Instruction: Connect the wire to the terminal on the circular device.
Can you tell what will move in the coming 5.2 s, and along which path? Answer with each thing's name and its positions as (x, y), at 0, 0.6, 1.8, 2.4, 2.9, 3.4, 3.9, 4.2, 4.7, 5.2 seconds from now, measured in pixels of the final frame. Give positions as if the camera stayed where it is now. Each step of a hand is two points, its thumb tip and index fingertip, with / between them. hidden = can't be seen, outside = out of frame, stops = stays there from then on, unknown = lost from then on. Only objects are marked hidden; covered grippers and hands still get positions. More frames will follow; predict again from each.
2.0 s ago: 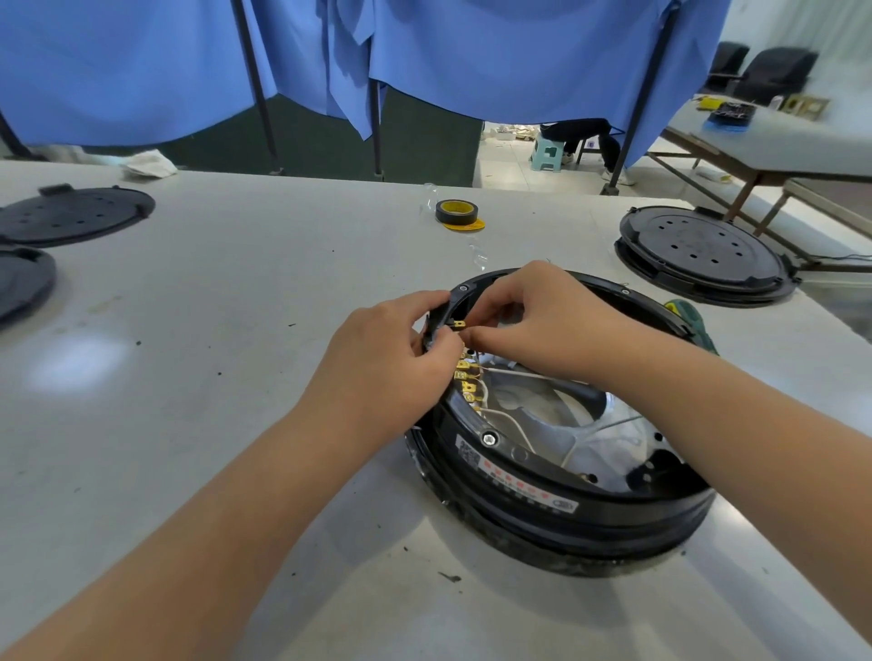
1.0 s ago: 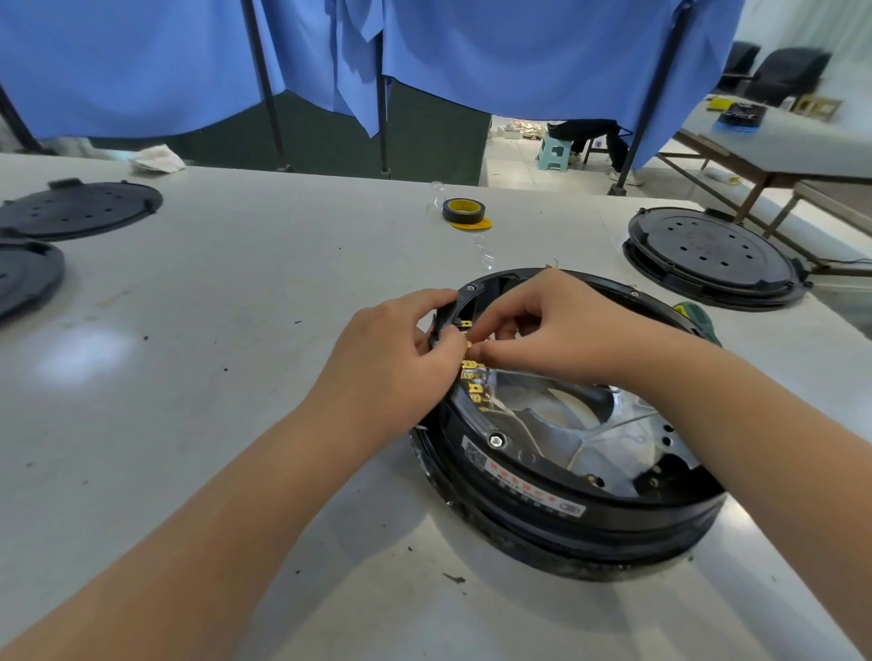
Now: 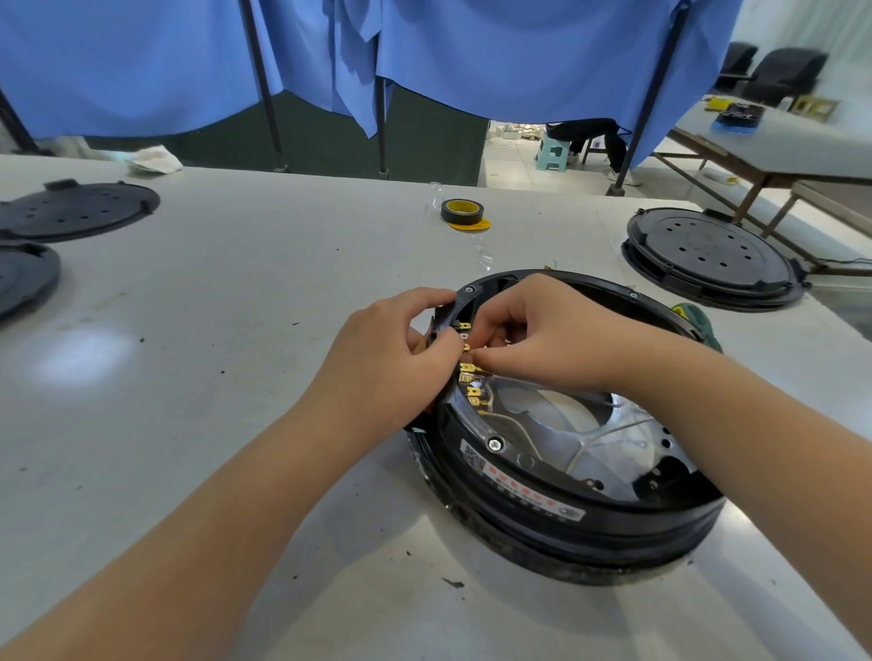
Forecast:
long white wire with terminals: hidden (555, 393) hidden (550, 339) (536, 329) (537, 321) (534, 322) (531, 321) (538, 326) (531, 321)
right hand: (462, 356)/(467, 370) (471, 360)/(470, 373) (482, 382)/(473, 390) (512, 396)/(488, 403) (522, 407)/(476, 387) (523, 408)/(483, 411) (512, 404)/(485, 411) (511, 402)/(481, 412) (478, 408)/(463, 401) (471, 407)/(476, 414)

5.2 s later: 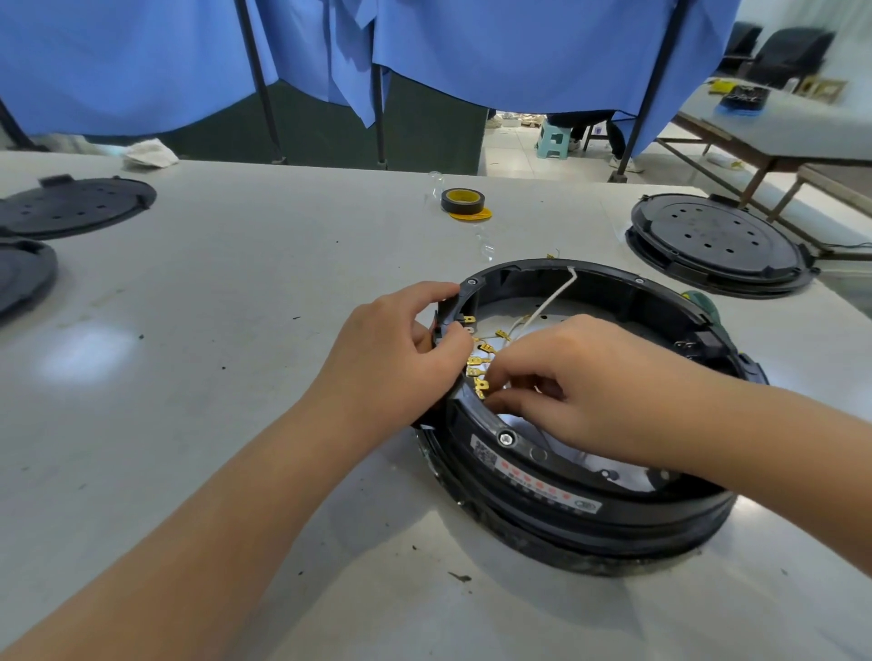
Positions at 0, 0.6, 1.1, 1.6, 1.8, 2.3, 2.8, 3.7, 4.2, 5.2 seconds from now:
long white wire with terminals: (537, 312) (519, 305) (522, 306) (523, 306) (523, 307) (523, 305) (520, 310) (512, 310) stops
right hand: (477, 401)/(482, 407) (486, 402)/(503, 396) (489, 402)/(508, 396) (486, 400)/(514, 395) (485, 403)/(516, 399) (486, 408)/(519, 397) (495, 383)/(489, 396) (483, 376)/(485, 390) (487, 377)/(488, 382) (492, 376)/(500, 385)

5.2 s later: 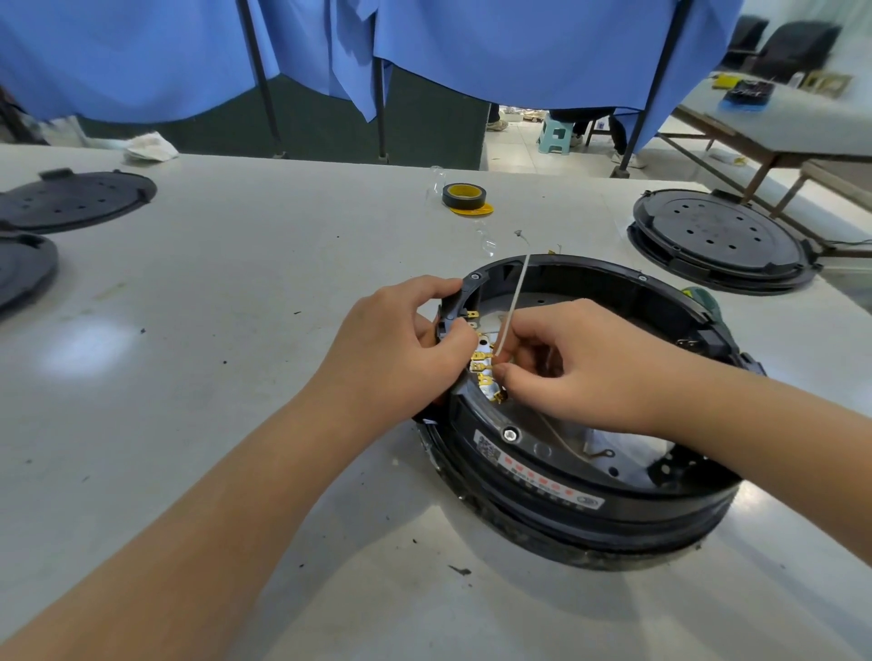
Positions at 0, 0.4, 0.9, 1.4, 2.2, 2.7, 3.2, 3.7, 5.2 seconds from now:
short white wire with brass terminals: hidden hidden hidden (516, 331) (544, 312) (565, 284) (584, 312) (609, 295) (597, 199)
right hand: (493, 371)/(500, 380) (496, 371)/(504, 380) (497, 370)/(504, 380) (539, 345)/(536, 354) (550, 322)/(536, 328) (576, 295)/(569, 299) (589, 316)/(580, 322) (619, 284)/(611, 295) (604, 208)/(596, 212)

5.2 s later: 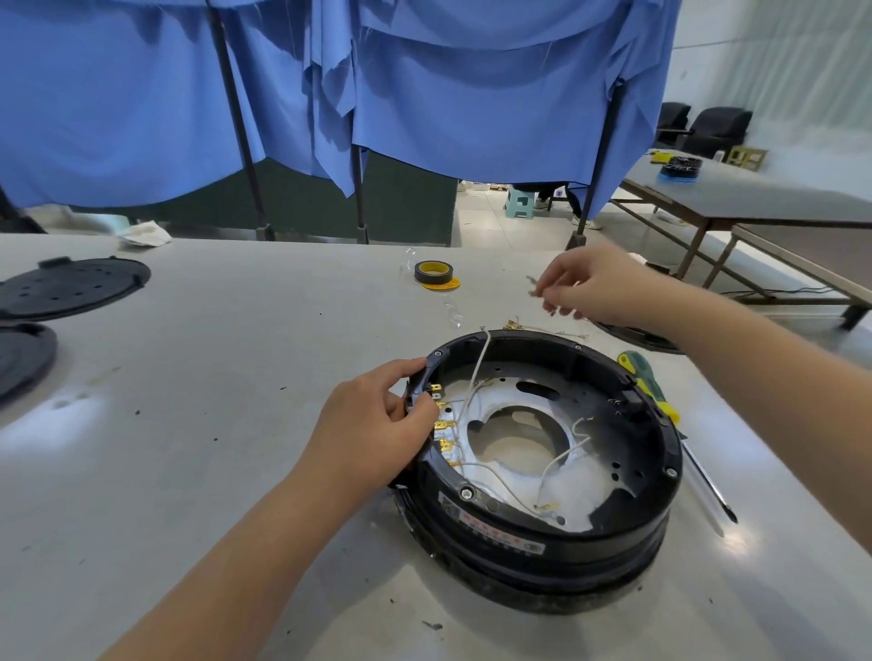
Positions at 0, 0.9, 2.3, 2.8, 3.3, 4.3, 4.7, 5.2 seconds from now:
long white wire with terminals: (476, 371) (476, 371) hidden (479, 406) (482, 406) (479, 428) (478, 419) (482, 414)
right hand: (543, 292)/(536, 296) (500, 309)/(502, 306) (436, 424)/(447, 427) (442, 421)/(447, 426) (437, 419)/(432, 422) (443, 426)/(450, 430) (444, 423)/(453, 425) (449, 420)/(453, 420)

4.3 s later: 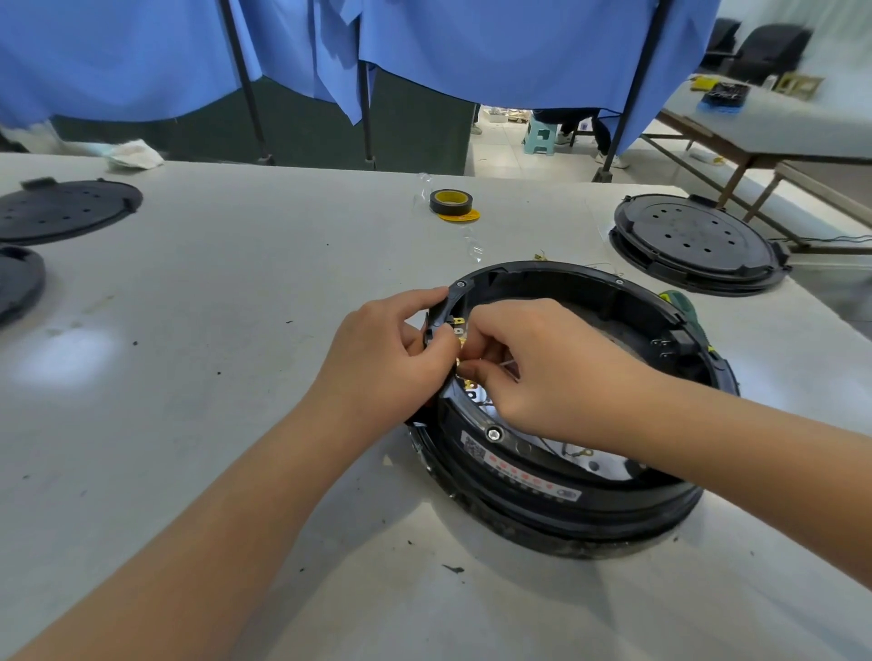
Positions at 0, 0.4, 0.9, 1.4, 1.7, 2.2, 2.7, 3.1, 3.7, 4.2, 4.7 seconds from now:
long white wire with terminals: (507, 368) (507, 359) (511, 353) (527, 346) (526, 350) (525, 328) (575, 251) (586, 200) hidden hidden hidden
right hand: (468, 365)/(476, 369) (468, 362)/(480, 364) (474, 359)/(480, 358) (482, 354)/(486, 354) (477, 359)/(477, 356) (484, 335)/(475, 330) (521, 252)/(508, 253) (560, 199)/(552, 205) (568, 255)/(558, 256) (564, 246)/(559, 253) (503, 239)/(504, 247)

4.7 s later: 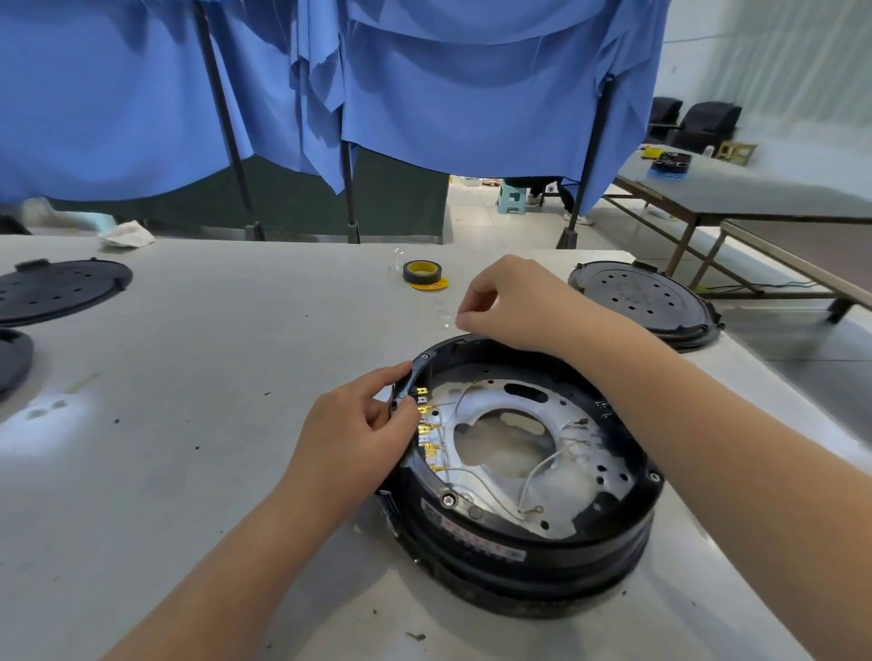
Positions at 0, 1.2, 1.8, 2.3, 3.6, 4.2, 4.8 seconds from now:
right hand: (457, 315)/(459, 322) (415, 410)/(415, 411) (423, 414)/(420, 416) (425, 412)/(422, 420) (425, 431)/(427, 433) (430, 391)/(428, 403) (429, 442)/(435, 445)

